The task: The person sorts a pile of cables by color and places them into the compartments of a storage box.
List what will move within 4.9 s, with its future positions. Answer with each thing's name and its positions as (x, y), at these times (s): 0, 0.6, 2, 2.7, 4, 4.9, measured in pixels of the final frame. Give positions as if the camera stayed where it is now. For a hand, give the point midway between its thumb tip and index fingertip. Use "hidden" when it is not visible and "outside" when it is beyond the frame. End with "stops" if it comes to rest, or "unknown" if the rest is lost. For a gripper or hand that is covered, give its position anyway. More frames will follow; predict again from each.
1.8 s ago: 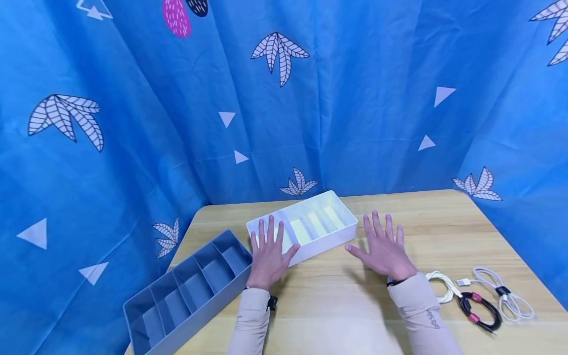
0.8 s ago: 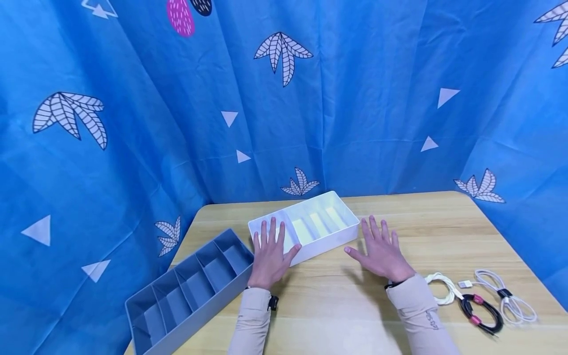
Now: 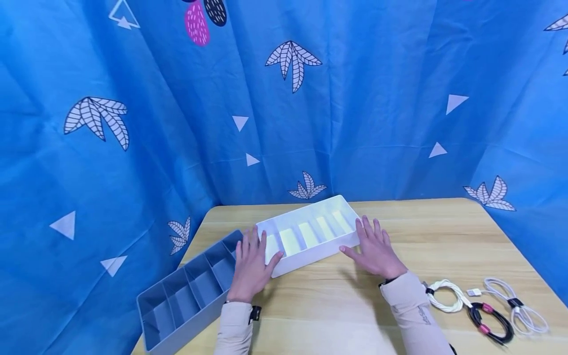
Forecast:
gray divided storage box: (198, 291) (198, 291) (204, 286) (205, 284) (218, 274) (231, 267)
left hand: (269, 243) (205, 270) (163, 317) (166, 314) (181, 300) unknown

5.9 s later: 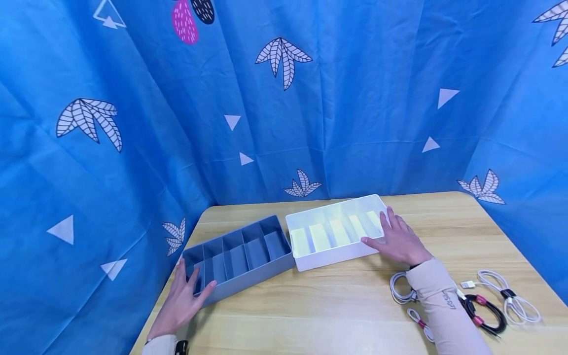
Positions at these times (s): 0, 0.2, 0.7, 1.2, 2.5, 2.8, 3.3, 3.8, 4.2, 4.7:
gray divided storage box: (238, 258) (241, 256) (247, 253) (254, 248) hidden (269, 242) (273, 242) (275, 240) (277, 239) (279, 237)
white divided storage box: (339, 232) (341, 232) (346, 231) hidden (367, 231) (370, 232) (374, 233) (377, 234) (382, 234) (384, 234)
left hand: (201, 276) (203, 273) (209, 267) (215, 260) unknown

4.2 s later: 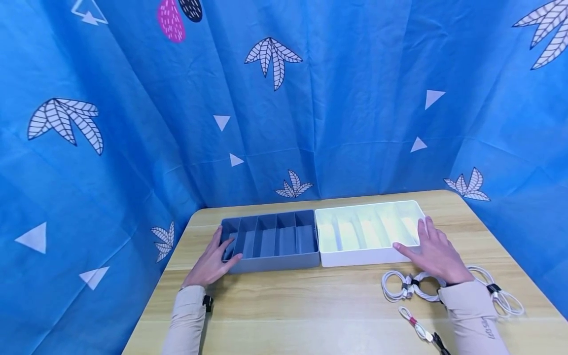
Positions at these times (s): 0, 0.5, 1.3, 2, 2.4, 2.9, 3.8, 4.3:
right hand: (407, 233) (409, 233) (407, 235) (408, 235) (407, 235) (407, 231) (427, 234) (442, 238)

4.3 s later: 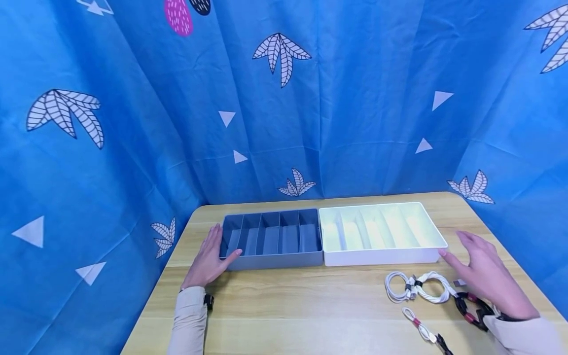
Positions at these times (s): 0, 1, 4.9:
right hand: (448, 240) (490, 263) unknown

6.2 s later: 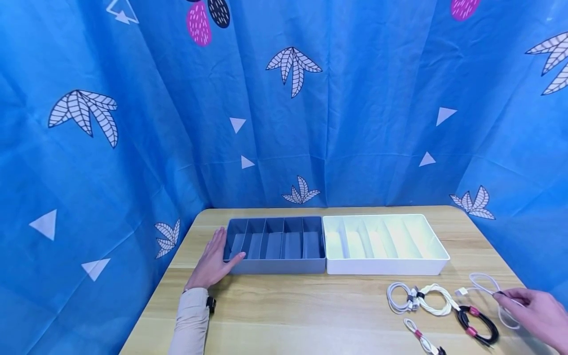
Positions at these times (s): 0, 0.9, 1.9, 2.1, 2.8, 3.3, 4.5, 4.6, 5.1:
white USB cable with black strap: (497, 296) (485, 289) (474, 280) (470, 279) (459, 273) (451, 268) (438, 262) (437, 261) (434, 258)
right hand: (500, 299) (486, 291) (473, 279) (469, 277) (458, 272) (452, 267) (437, 263) (437, 262) (433, 259)

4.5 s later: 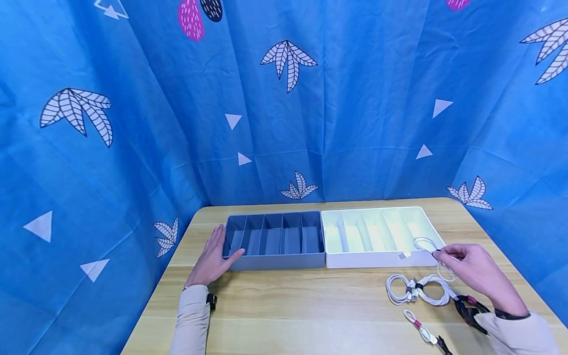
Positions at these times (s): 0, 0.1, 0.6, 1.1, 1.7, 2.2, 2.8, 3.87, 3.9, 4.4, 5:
white USB cable with black strap: (436, 254) (435, 253) (432, 251) (425, 247) (416, 244) (409, 241) (401, 239) (387, 234) (386, 234) (380, 232) (371, 229)
right hand: (435, 255) (434, 255) (431, 251) (423, 248) (415, 245) (407, 243) (399, 240) (385, 235) (384, 235) (377, 233) (369, 231)

